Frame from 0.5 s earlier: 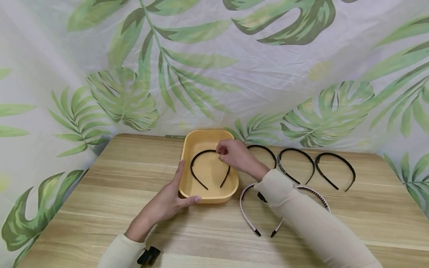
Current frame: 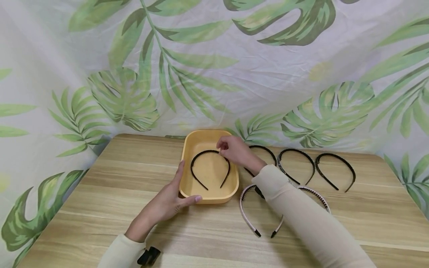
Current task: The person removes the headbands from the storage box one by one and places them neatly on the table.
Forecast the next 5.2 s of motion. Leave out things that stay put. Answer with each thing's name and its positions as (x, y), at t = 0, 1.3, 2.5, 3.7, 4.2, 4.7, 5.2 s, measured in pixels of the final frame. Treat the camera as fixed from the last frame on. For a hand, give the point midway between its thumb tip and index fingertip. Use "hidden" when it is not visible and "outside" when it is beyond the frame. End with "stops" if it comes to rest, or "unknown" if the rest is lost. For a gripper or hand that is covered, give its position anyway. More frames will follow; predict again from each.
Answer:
right hand: (212, 150) (202, 148) (202, 151) (200, 152) (199, 150) (199, 148) (204, 143)

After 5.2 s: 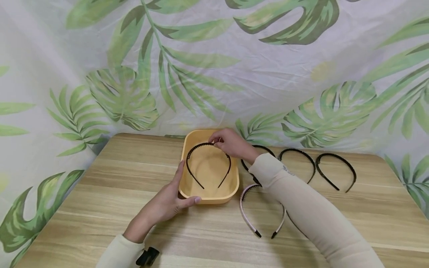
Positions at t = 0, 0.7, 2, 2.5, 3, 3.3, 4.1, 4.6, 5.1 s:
black toothed headband: (208, 165) (217, 164) (264, 176) (282, 184) (303, 191) (316, 195) (346, 211) (355, 216) (358, 217)
right hand: (204, 143) (212, 142) (256, 151) (273, 159) (292, 165) (304, 169) (333, 184) (341, 188) (343, 190)

